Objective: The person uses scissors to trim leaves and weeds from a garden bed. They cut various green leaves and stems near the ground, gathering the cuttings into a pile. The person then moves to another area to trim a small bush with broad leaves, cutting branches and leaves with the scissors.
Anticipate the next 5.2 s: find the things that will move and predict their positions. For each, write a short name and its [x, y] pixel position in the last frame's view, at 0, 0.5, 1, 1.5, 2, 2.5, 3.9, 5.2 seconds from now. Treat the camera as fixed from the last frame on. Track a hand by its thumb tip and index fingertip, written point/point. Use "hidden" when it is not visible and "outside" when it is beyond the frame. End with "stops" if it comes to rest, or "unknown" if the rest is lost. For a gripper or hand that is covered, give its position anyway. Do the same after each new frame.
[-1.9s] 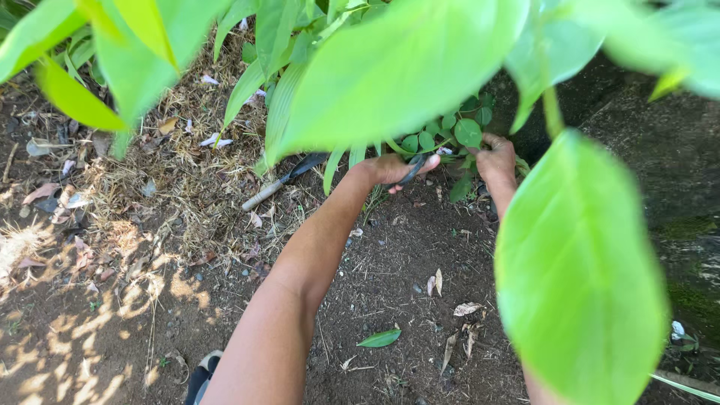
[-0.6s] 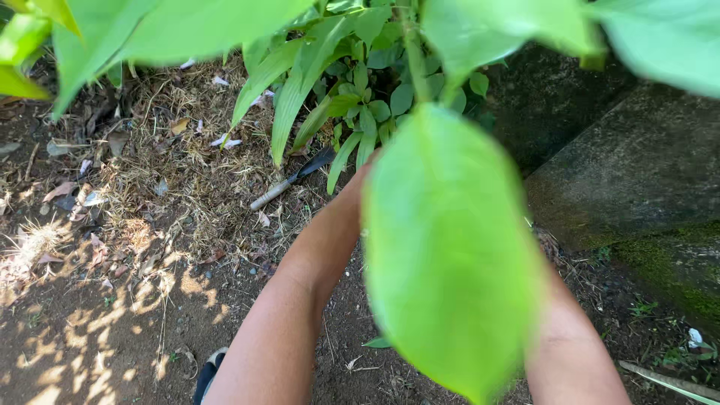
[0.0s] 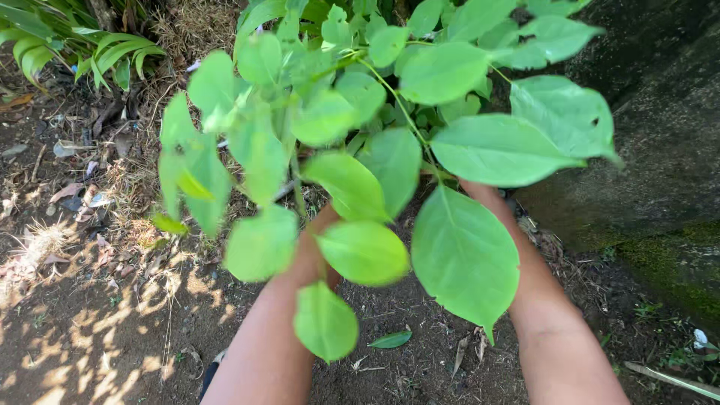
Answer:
dark metal scissors: [393, 186] [369, 202] [299, 176] [286, 160] [333, 141] [326, 153] [333, 137] hidden
sprig with small oval leaves: [461, 185] [463, 216] [427, 207] stops
left hand: [404, 164]/[397, 161] [388, 215]/[358, 197] [318, 185]/[288, 202] [282, 143]/[287, 197] [339, 130]/[342, 173] [336, 149]/[328, 178] [346, 145]/[318, 158] [394, 156]/[375, 157]
right hand: [454, 155]/[454, 152] [448, 180]/[457, 183] [395, 128]/[406, 113] [416, 114]/[418, 108] [407, 125]/[405, 124] [400, 181]/[402, 167] [416, 188]/[431, 190] [440, 150]/[441, 150]

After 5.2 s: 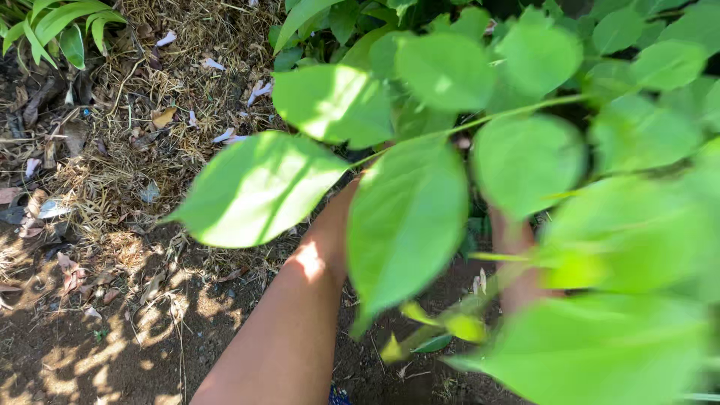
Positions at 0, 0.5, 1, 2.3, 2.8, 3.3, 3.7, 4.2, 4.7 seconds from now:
dark metal scissors: hidden hidden [392, 142] [313, 138] [314, 141] [394, 151] [382, 175] [383, 158] [393, 140]
rosette plant with long narrow leaves: [426, 162] [426, 162] [426, 162] [426, 162] [485, 145] [465, 163] [477, 161] [479, 155] [468, 153]
single long green leaf: hidden hidden hidden [406, 212] [393, 231] stops
left hand: [458, 162]/[428, 162] [484, 144]/[481, 103] [413, 152]/[369, 170] [335, 146]/[300, 156] [329, 146]/[295, 170] [400, 157]/[389, 176] [397, 171]/[368, 184] [394, 166]/[371, 170] [401, 149]/[383, 156]
right hand: [481, 150]/[480, 150] [500, 150]/[496, 150] [474, 164]/[479, 167] [373, 189]/[374, 191] [435, 147]/[463, 123] [434, 143]/[455, 142] [437, 138]/[443, 135] [463, 150]/[463, 145] [449, 160]/[451, 154]

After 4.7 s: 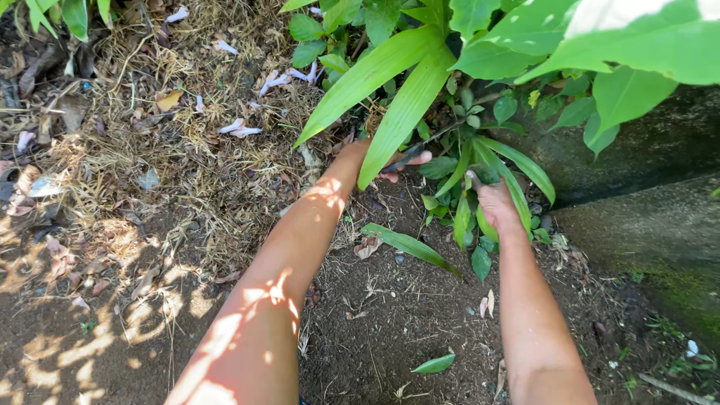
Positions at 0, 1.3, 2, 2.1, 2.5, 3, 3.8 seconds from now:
dark metal scissors: [414, 152] [353, 154] [313, 157] [327, 168] [346, 170] [301, 148] [316, 99]
pair of long broad light-green leaves: [388, 98] [388, 98] [388, 98] [388, 98] [388, 98] [388, 98] [423, 135]
left hand: [423, 163]/[400, 167] [374, 154]/[351, 179] [334, 151]/[313, 189] [343, 158]/[323, 198] [362, 175]/[344, 200] [324, 155]/[297, 177] [319, 115]/[282, 138]
right hand: [468, 175]/[471, 168] [426, 146]/[428, 147] [402, 144]/[424, 140] [409, 150]/[423, 147] [413, 158]/[421, 152] [470, 54]/[407, 75] [432, 113]/[419, 100]

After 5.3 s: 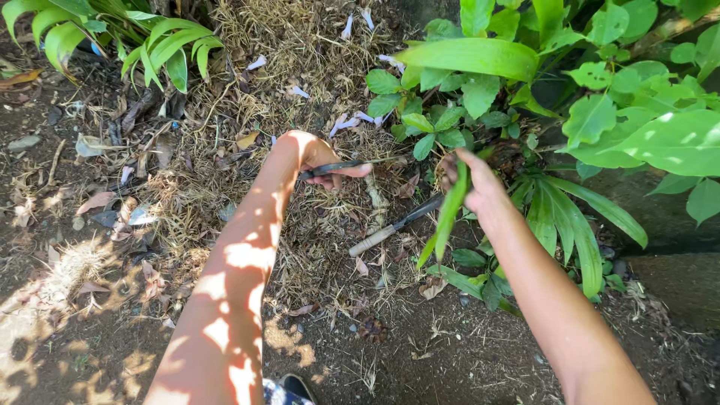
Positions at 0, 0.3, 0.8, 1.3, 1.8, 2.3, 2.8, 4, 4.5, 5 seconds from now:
dark metal scissors: [347, 166] [341, 147] [442, 137] [373, 151] [367, 160] [386, 160] [392, 173] [349, 157] [394, 172] [416, 174]
pair of long broad light-green leaves: [450, 211] [433, 198] [462, 217] [459, 238] [449, 236] [431, 228] [487, 188] [400, 195] [443, 208] [454, 187]
bunch of leafy weed stems: [422, 121] [417, 114] [403, 104] [403, 104] [403, 104] [403, 104] [403, 104] [398, 127] [407, 166] [415, 182]
left hand: [368, 169]/[334, 191] [366, 153]/[324, 173] [437, 161]/[403, 145] [391, 157]/[349, 171] [392, 159]/[348, 173] [396, 170]/[359, 186] [409, 173]/[377, 198] [364, 168]/[327, 174] [401, 180]/[370, 172] [413, 188]/[384, 178]
right hand: [459, 149]/[455, 155] [435, 141]/[432, 141] [456, 171]/[458, 169] [449, 192]/[448, 194] [435, 192]/[436, 161] [436, 184]/[447, 166] [455, 168]/[457, 150] [409, 159]/[416, 153] [413, 204]/[413, 179] [422, 211]/[421, 185]

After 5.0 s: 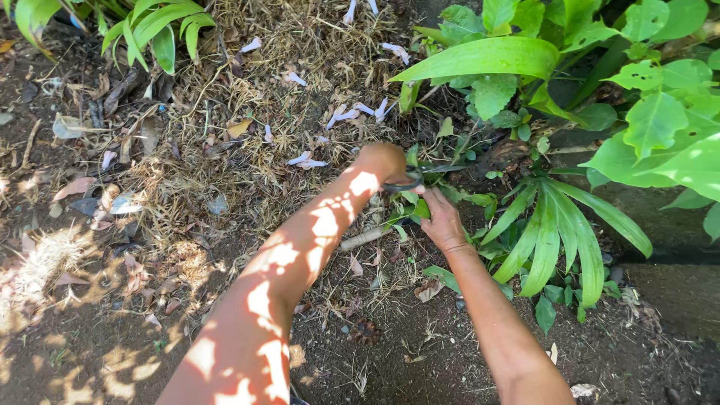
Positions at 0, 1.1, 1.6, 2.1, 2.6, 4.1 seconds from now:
dark metal scissors: [419, 175] [362, 137] [354, 119] [380, 181] [397, 196] [459, 219]
pair of long broad light-green leaves: [467, 200] [423, 203] stops
bunch of leafy weed stems: [419, 186] [415, 133] [354, 126] [389, 145] stops
left hand: [415, 190]/[385, 178] [369, 161]/[336, 168] [357, 142]/[318, 144] [382, 206]/[339, 207] [396, 220]/[359, 211] [488, 223]/[439, 239]
right hand: [422, 214]/[423, 187] [414, 156]/[439, 137] [329, 169]/[356, 129] [453, 165]/[451, 162] [441, 172]/[445, 168] [493, 189]/[491, 180]

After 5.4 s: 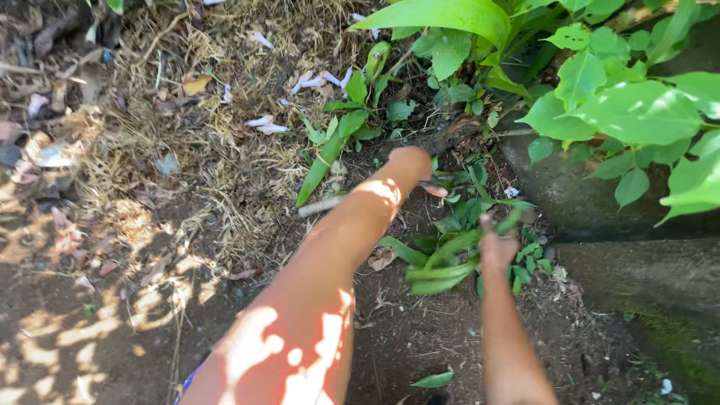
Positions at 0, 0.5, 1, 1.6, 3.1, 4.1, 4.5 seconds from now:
dark metal scissors: [433, 182] [349, 163] [357, 166] [363, 171] [354, 168] [408, 197] [444, 184]
rosette plant with long narrow leaves: [461, 253] [443, 234] [453, 195] [480, 217] [346, 133] stops
sprig with small oval leaves: [526, 261] [526, 261] [526, 261] [513, 246] [405, 174] stops
left hand: [439, 201]/[413, 176] [336, 172]/[319, 165] [346, 182]/[323, 182] [359, 180]/[333, 183] [355, 179]/[320, 177] [428, 203]/[388, 209] [458, 192]/[425, 198]
right hand: [483, 219]/[492, 225] [435, 223]/[465, 217] [445, 204]/[473, 190] [467, 230]/[494, 225] [476, 209]/[497, 192] [469, 199]/[467, 206] [468, 198]/[464, 207]

